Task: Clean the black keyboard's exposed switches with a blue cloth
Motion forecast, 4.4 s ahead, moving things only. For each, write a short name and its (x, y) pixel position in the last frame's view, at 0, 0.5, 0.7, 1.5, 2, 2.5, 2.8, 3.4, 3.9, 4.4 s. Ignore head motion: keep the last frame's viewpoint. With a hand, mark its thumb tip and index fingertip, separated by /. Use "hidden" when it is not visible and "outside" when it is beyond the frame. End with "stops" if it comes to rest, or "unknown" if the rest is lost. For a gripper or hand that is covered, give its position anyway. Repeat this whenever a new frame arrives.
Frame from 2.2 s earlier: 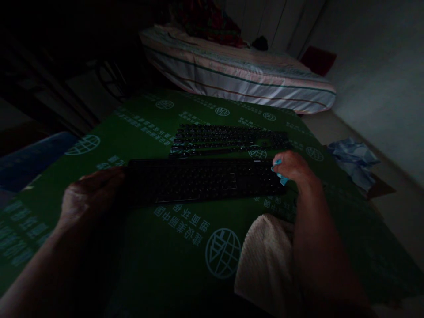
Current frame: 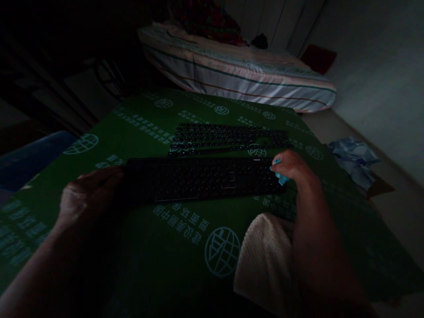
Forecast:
small blue cloth: (280, 172) (278, 173) (276, 173) (268, 173) (267, 173) (264, 172) (263, 173) (260, 173) (258, 175) (256, 177)
right hand: (274, 169)/(271, 169) (273, 169)/(270, 170) (272, 169)/(269, 170) (263, 170)/(260, 169) (262, 169)/(259, 170) (256, 167)/(254, 167) (257, 169)/(254, 170) (256, 170)/(252, 170) (253, 172)/(249, 172) (251, 174)/(248, 175)

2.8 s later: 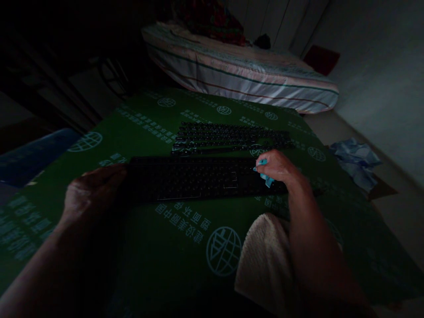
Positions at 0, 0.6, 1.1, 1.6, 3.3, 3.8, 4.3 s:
small blue cloth: (265, 173) (262, 173) (260, 175) (258, 177) (255, 172) (253, 175) (253, 181)
right hand: (258, 169)/(256, 170) (258, 170)/(254, 171) (254, 172)/(251, 172) (253, 174)/(250, 175) (251, 171)/(246, 171) (248, 171)/(246, 168) (249, 177)/(245, 176)

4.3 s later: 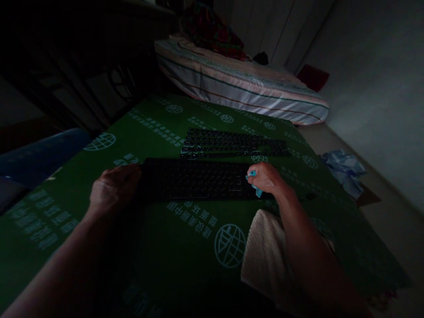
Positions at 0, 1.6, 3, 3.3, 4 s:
small blue cloth: (255, 184) (263, 194) (267, 198) (269, 200) (263, 195)
right hand: (251, 179)/(247, 179) (258, 190)/(254, 190) (260, 193)/(255, 193) (261, 194)/(257, 195) (257, 190)/(253, 191)

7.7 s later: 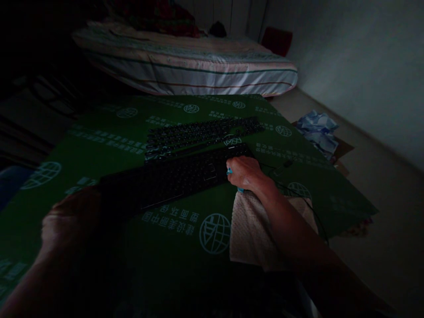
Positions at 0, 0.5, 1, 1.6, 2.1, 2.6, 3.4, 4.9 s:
right hand: (232, 175)/(230, 173) (231, 176)/(231, 177) (232, 178)/(229, 181) (233, 179)/(229, 182) (233, 180)/(228, 184) (232, 181)/(227, 185) (232, 182)/(228, 185) (231, 179)/(225, 181)

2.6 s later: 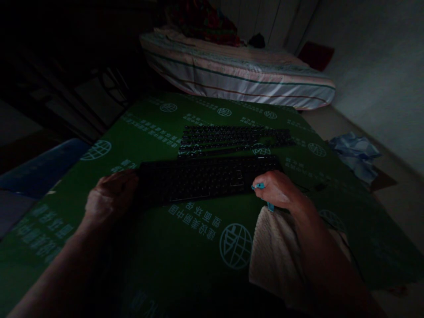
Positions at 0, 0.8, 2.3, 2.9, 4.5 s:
right hand: (260, 191)/(253, 193) (259, 192)/(254, 194) (258, 188)/(251, 188) (258, 188)/(252, 189) (263, 185)/(259, 186)

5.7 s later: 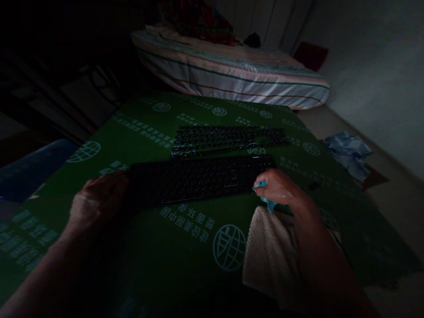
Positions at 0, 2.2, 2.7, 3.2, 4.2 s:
small blue cloth: (266, 194) (258, 192) (259, 192) (273, 187) (267, 188)
right hand: (259, 191)/(255, 193) (253, 189)/(250, 191) (253, 190)/(249, 193) (267, 182)/(262, 184) (260, 184)/(256, 184)

